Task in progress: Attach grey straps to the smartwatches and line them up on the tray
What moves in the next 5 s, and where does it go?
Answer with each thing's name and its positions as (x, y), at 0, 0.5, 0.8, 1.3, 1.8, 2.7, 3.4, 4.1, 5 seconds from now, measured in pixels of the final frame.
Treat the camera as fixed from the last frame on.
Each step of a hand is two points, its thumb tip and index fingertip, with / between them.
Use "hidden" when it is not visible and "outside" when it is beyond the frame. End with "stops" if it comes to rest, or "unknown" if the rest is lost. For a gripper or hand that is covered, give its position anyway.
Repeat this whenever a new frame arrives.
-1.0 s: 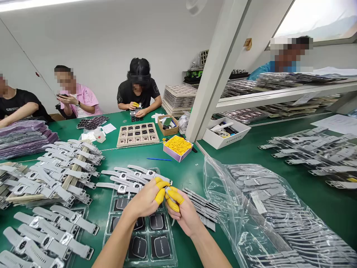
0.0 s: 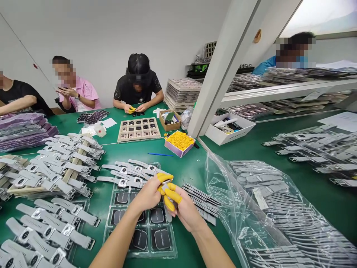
smartwatch with grey straps: (165, 184) (167, 183) (166, 186) (164, 186) (152, 184) (156, 194) (156, 194) hidden hidden
square silver smartwatch: hidden hidden hidden hidden hidden (131, 197) (147, 176) (163, 183) (166, 187)
pair of grey watch straps: hidden hidden hidden hidden hidden (192, 186) (168, 197) (169, 194) (172, 195)
left hand: (163, 188)/(176, 179) (165, 184)/(175, 177) (165, 190)/(171, 183) (161, 190)/(170, 188) (134, 181)/(140, 183) (135, 200)/(133, 196) (149, 179)/(149, 176) (159, 187)/(170, 181) (163, 190)/(168, 184)
right hand: (164, 188)/(164, 195) (170, 183)/(172, 190) (167, 185)/(171, 192) (166, 186)/(169, 194) (171, 192)/(172, 201) (193, 184)/(190, 185) (163, 189)/(161, 193) (167, 188)/(166, 194) (168, 187)/(172, 195)

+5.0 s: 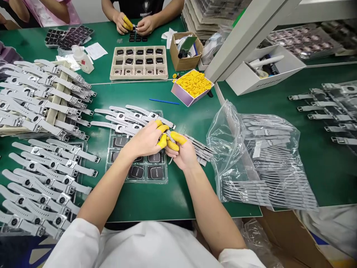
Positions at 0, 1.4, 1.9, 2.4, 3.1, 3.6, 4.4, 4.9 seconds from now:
square silver smartwatch: (167, 134) (164, 135) (148, 118) (164, 131) (164, 134) (166, 135) (162, 138) (149, 131)
pair of grey watch straps: (172, 141) (169, 147) (161, 140) (166, 145) (167, 144) (170, 146) (168, 147) (158, 136)
left hand: (163, 137)/(169, 131) (161, 140)/(162, 142) (154, 116)/(151, 116) (159, 137)/(172, 128) (160, 137)/(172, 132) (163, 143)/(165, 140) (163, 147)/(159, 144) (138, 138)/(149, 133)
right hand: (169, 133)/(172, 141) (164, 139)/(169, 148) (165, 142)/(163, 154) (160, 139)/(162, 144) (166, 137)/(168, 145) (166, 137)/(172, 147) (162, 143)/(167, 146) (160, 141)/(161, 146)

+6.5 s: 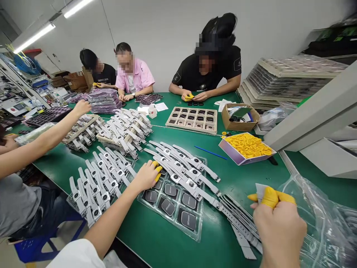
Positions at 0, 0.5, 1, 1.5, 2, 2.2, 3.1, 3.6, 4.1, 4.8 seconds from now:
square silver smartwatch: (157, 173) (157, 161) (182, 183) (181, 183) (183, 183) (184, 183) (180, 181) (157, 164) (178, 178) (184, 183)
pair of grey watch straps: (261, 194) (209, 186) (188, 200) (187, 197) (190, 196) (191, 196) (193, 201) (172, 181) (182, 197) (182, 204)
left hand: (160, 174)/(160, 170) (159, 165)/(159, 166) (179, 187)/(192, 182) (177, 186)/(190, 182) (178, 186)/(190, 180) (179, 187)/(190, 180) (184, 185)/(184, 180) (161, 157)/(159, 161) (179, 181)/(185, 177) (178, 186)/(189, 178)
right hand: (258, 193)/(254, 197) (206, 179)/(203, 184) (183, 185)/(183, 193) (182, 186)/(182, 193) (185, 185)/(186, 193) (186, 185)/(187, 194) (189, 182)/(186, 192) (181, 188)/(182, 201) (182, 185)/(182, 195) (184, 183)/(185, 192)

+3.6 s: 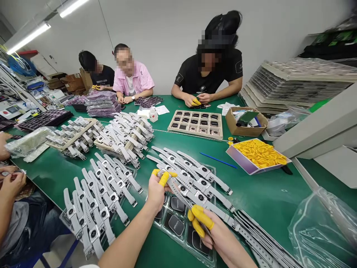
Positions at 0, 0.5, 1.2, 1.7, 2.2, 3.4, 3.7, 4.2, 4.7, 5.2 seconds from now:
square silver smartwatch: (162, 176) (186, 193) (193, 198) (189, 202) (169, 186) (164, 179) stops
square silver smartwatch: hidden hidden hidden hidden hidden (194, 212) (201, 214) (195, 194) (196, 198) (196, 200)
pair of grey watch straps: (180, 195) (191, 215) (192, 224) (187, 225) (177, 193) (153, 169) stops
pair of grey watch straps: hidden hidden hidden hidden hidden (244, 197) (244, 198) (201, 210) stops
left hand: (167, 170)/(164, 173) (188, 197)/(194, 192) (187, 202)/(199, 194) (188, 206)/(199, 201) (159, 182)/(164, 182) (196, 221)/(193, 215) (202, 221)/(198, 218) (193, 201)/(202, 194) (189, 202)/(203, 194) (191, 202)/(202, 200)
right hand: (192, 207)/(193, 222) (193, 204)/(193, 214) (195, 202)/(196, 211) (193, 204)/(195, 214) (196, 206)/(198, 214) (243, 198)/(240, 203) (241, 198)/(238, 202) (199, 204)/(197, 210) (199, 202)/(202, 213) (197, 202)/(202, 214)

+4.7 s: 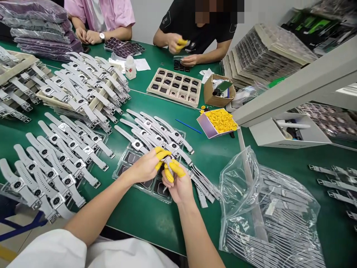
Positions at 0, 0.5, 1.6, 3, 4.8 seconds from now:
square silver smartwatch: (166, 159) (166, 160) (162, 159) (163, 165) hidden
pair of grey watch straps: (169, 168) (169, 169) (160, 180) (159, 181) hidden
left hand: (159, 162)/(172, 155) (161, 162)/(170, 160) (157, 164)/(170, 155) (159, 167)/(164, 168) unknown
right hand: (169, 162)/(170, 170) (167, 162)/(169, 171) (163, 163)/(163, 169) (164, 164)/(167, 172) unknown

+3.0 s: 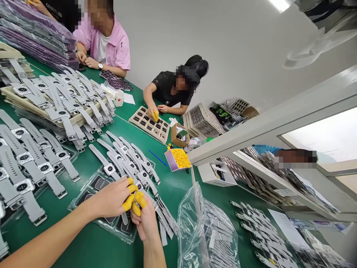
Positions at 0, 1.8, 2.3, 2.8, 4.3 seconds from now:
square silver smartwatch: (134, 194) hidden hidden (131, 210) hidden
square silver smartwatch: hidden hidden hidden (115, 201) (134, 189)
pair of grey watch straps: (127, 212) hidden hidden (142, 226) hidden
pair of grey watch straps: hidden hidden hidden (183, 196) (135, 202)

